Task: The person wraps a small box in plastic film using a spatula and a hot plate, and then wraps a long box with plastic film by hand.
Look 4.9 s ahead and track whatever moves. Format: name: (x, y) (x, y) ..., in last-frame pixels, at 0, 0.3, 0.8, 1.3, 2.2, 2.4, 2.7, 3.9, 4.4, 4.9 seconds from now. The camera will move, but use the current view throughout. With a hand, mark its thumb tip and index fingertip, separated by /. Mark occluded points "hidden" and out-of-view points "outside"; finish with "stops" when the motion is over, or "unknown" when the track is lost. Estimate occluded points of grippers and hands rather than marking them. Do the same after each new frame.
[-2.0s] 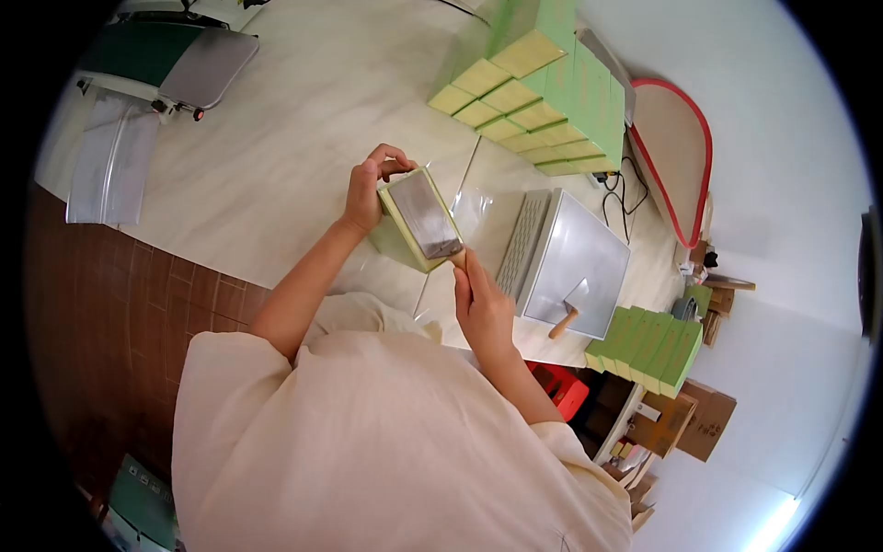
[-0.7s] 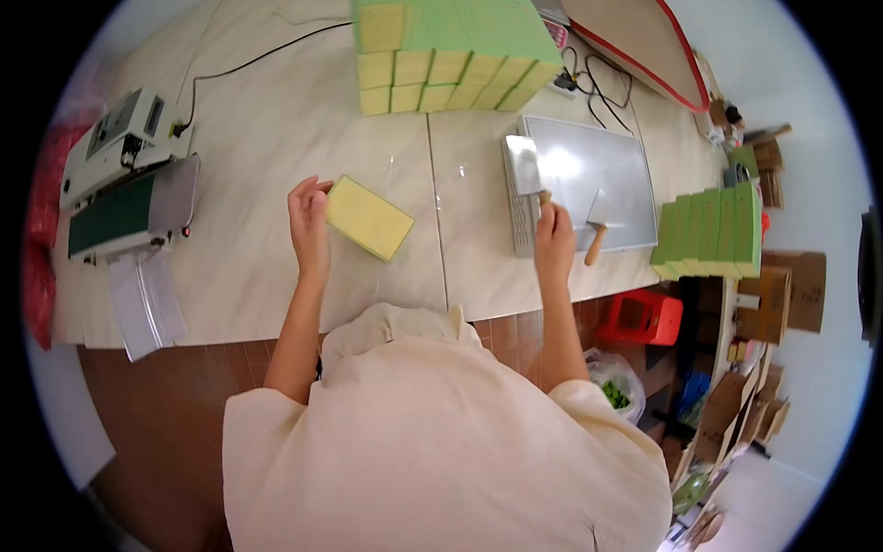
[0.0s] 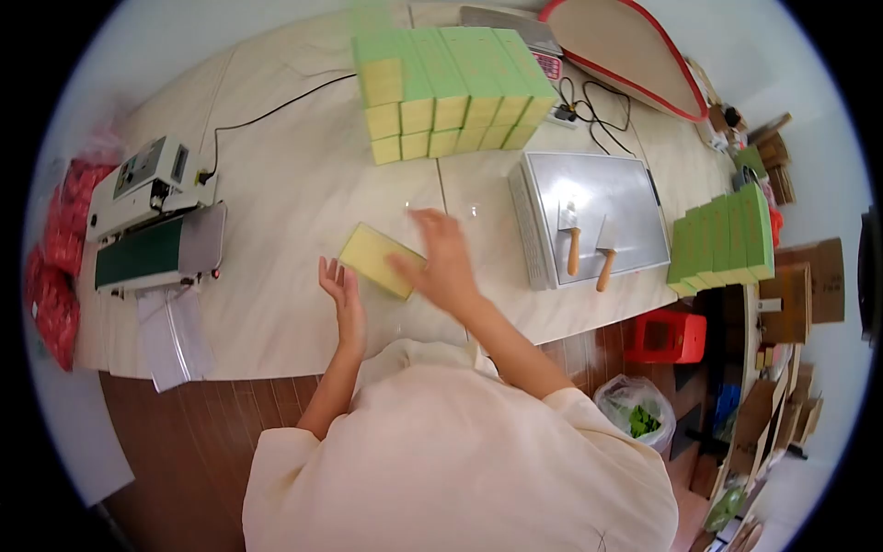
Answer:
green and yellow box in clear film: (381, 261) (371, 260) (336, 261) (373, 254) (377, 250) (374, 251) (387, 250) (413, 252) (409, 254) (386, 254)
metal spatula with wooden handle: (606, 253) (606, 253) (606, 253) (606, 253) (606, 253) (606, 253) (606, 253) (607, 249) (596, 232) (471, 273)
left hand: (348, 268)/(320, 257) (337, 301)/(353, 304) (267, 268)/(296, 248) (324, 246)/(330, 224) (381, 267)/(375, 249) (398, 290)/(397, 280) (383, 251)/(387, 240) (403, 243)/(395, 245) (403, 236)/(389, 242) (391, 238)/(380, 242)
right hand: (396, 253)/(413, 209) (358, 279)/(347, 224) (403, 299)/(399, 250) (395, 292)/(418, 231) (408, 239)/(419, 231) (406, 234)/(412, 229) (430, 215)/(432, 221) (604, 254)/(615, 264) (599, 248)/(602, 246) (494, 285)/(493, 275)

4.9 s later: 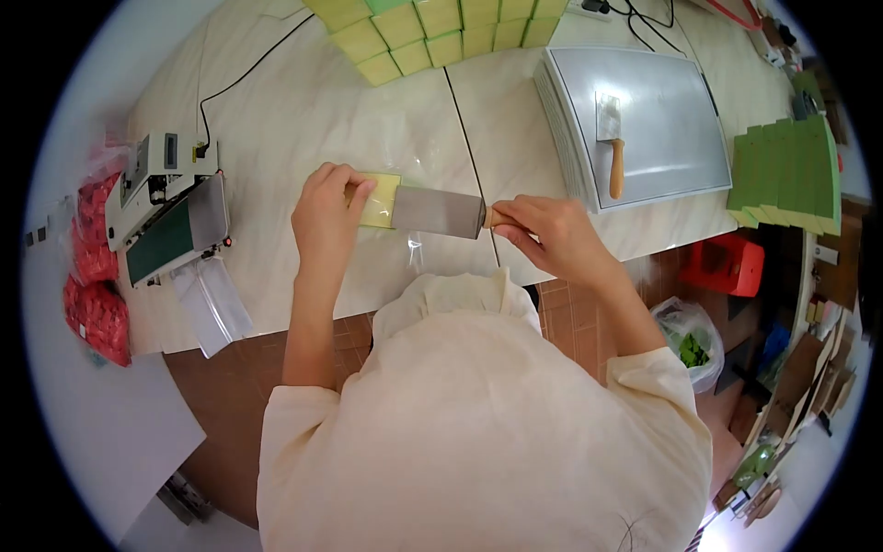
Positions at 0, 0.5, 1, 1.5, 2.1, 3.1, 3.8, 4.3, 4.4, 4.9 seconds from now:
metal spatula with wooden handle: (469, 215) (424, 219) (420, 223) (425, 251) (419, 238) (405, 201) (555, 173) (655, 167) stops
left hand: (368, 182)/(358, 190) (373, 240)/(363, 225) (350, 210)/(342, 211) (355, 197)/(347, 198) (364, 182)/(356, 181) (365, 174)/(365, 157) (296, 201)/(277, 178) (291, 188)/(284, 175) (298, 193)/(287, 177) (352, 195)/(349, 179)
right hand: (500, 228)/(498, 216) (456, 231)/(459, 223) (458, 235)/(456, 223) (467, 260)/(462, 238) (459, 251)/(456, 234) (441, 209)/(446, 200) (575, 178)/(576, 173) (654, 176)/(657, 177) (652, 180)/(667, 173) (403, 194)/(403, 177)

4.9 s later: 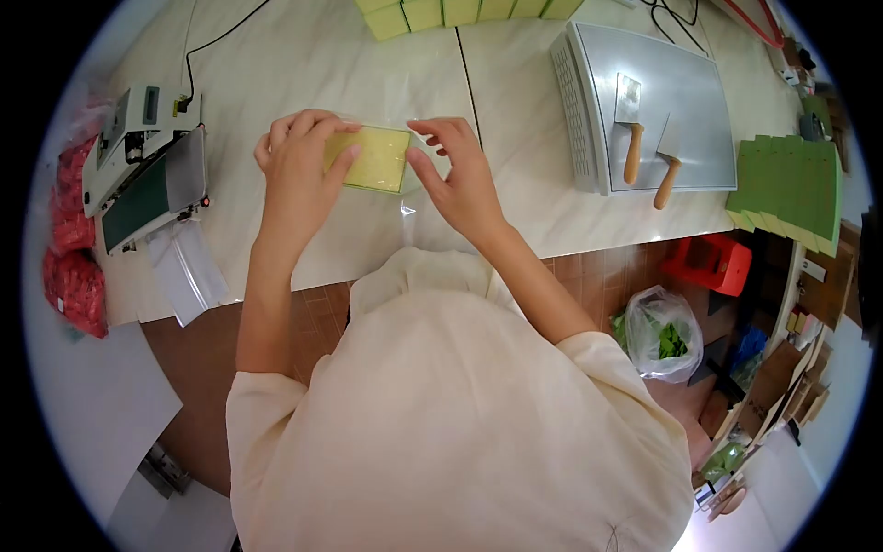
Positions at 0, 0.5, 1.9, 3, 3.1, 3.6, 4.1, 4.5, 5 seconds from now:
green and yellow box in clear film: (367, 157) (369, 158) (368, 158) (366, 160) (368, 158) (349, 157) (342, 162) (364, 154) (404, 179)
left hand: (351, 150)/(349, 132) (351, 145)/(345, 138) (352, 150)/(339, 146) (361, 152)/(346, 156) (358, 148)/(342, 146) (213, 261)/(208, 269) (242, 242)/(209, 236) (283, 130)/(326, 108) (384, 194)/(379, 183)
right hand: (411, 154)/(413, 134) (399, 128)/(401, 129) (398, 128)/(400, 127) (392, 128)/(396, 127) (394, 127)/(397, 126) (392, 129)/(395, 128) (366, 149)/(389, 121) (438, 156)/(434, 145) (453, 168)/(478, 113)

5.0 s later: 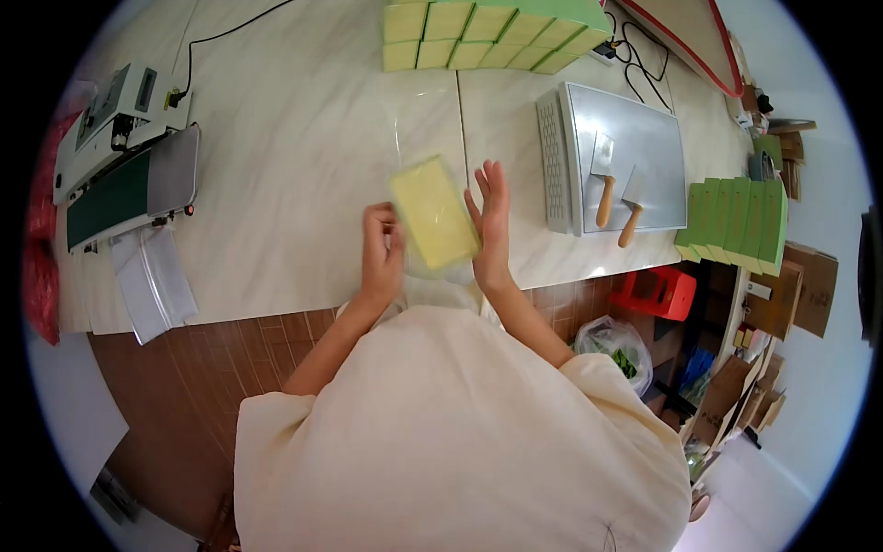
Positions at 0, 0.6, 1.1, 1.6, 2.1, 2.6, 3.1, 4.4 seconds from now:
green and yellow box in clear film: (435, 214) (454, 220) (422, 202) stops
wide metal spatula with wooden handle: (604, 178) (604, 178) (604, 178) (595, 173) (534, 243) stops
left hand: (402, 225)/(395, 214) (387, 207)/(416, 172) (330, 205)/(332, 174) (469, 231)/(450, 232) (426, 215)/(416, 217) (436, 199)/(421, 194) (461, 200)/(436, 206) (451, 210)/(428, 203)
right hand: (492, 210)/(499, 162) (453, 255)/(472, 213) (565, 185)/(587, 163) (605, 189)/(611, 191) (560, 259)/(563, 242) stops

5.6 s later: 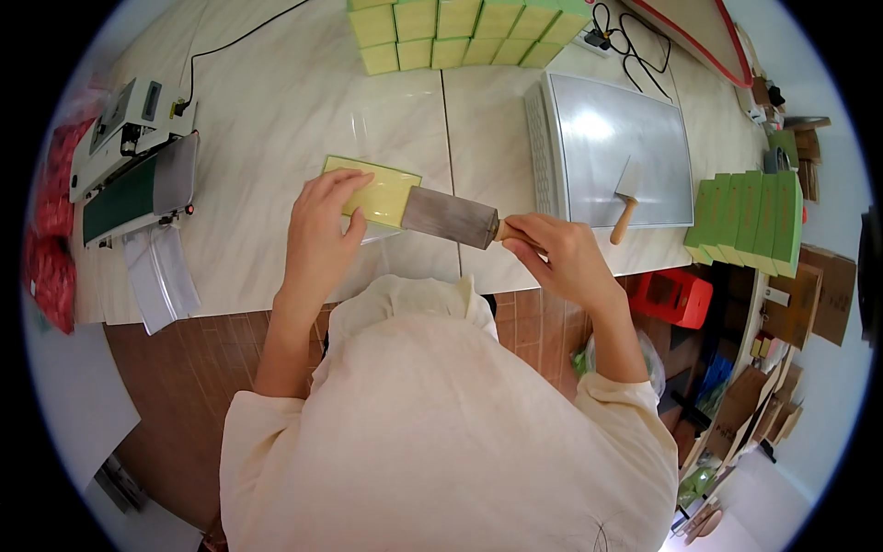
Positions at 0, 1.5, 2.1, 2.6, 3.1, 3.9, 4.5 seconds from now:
wide metal spatula with wooden handle: (480, 225) (446, 204) (430, 185) (395, 209) (385, 222) (385, 235) (441, 243)
left hand: (358, 206)/(367, 180) (362, 198)/(368, 190) (332, 221)/(341, 208) (352, 229)/(361, 202) (360, 206)/(354, 202) (349, 174)/(350, 167) (287, 167)/(325, 149)
right hand: (510, 242)/(511, 228) (472, 220)/(479, 209) (465, 202)/(467, 189) (430, 222)/(431, 208) (419, 242)/(421, 226) (422, 249)/(422, 232) (477, 266)/(471, 241)

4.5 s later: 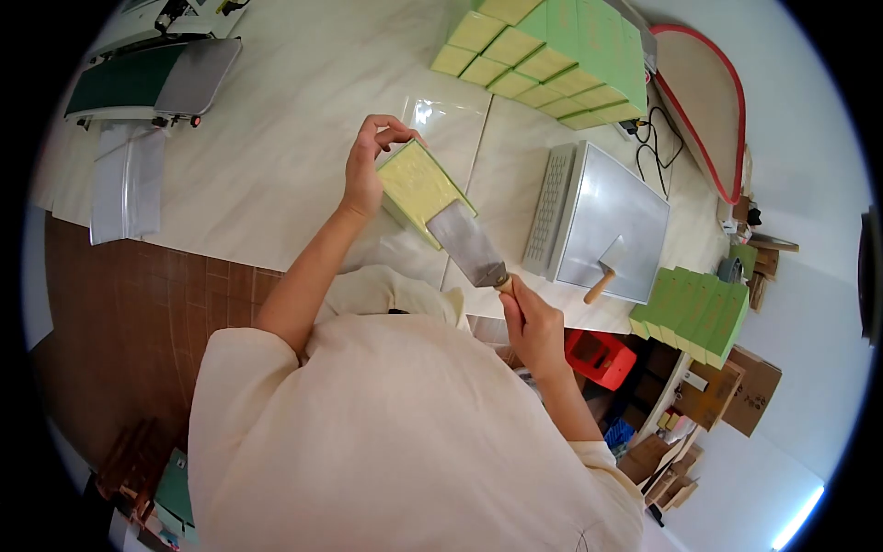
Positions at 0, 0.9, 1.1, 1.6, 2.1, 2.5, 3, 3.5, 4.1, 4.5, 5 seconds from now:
green and yellow box in clear film: (424, 195) (418, 199) (422, 197) (425, 195) (424, 193) (424, 193) (465, 184) (503, 189) (505, 209) (474, 218) (474, 219)
wide metal spatula with wooden handle: (487, 268) (447, 222) (452, 220) (524, 216) (595, 237) stops
left hand: (365, 131)/(399, 130) (349, 132)/(398, 134) (351, 134)/(396, 142) (350, 135)/(392, 142) (349, 133)/(387, 143) (351, 134)/(386, 145) (394, 111)/(427, 127) (408, 84)/(466, 102) (444, 129)/(470, 139) (455, 177)/(451, 173) (454, 199)/(455, 192)
right hand: (505, 296)/(507, 273) (469, 246)/(470, 229) (471, 246)/(477, 228) (539, 242)/(535, 236) (597, 246)/(590, 253) (590, 246)/(587, 251) (442, 228)/(496, 187) (463, 233)/(549, 199) (468, 248)/(539, 212) (446, 248)/(502, 223) (444, 248)/(503, 225)

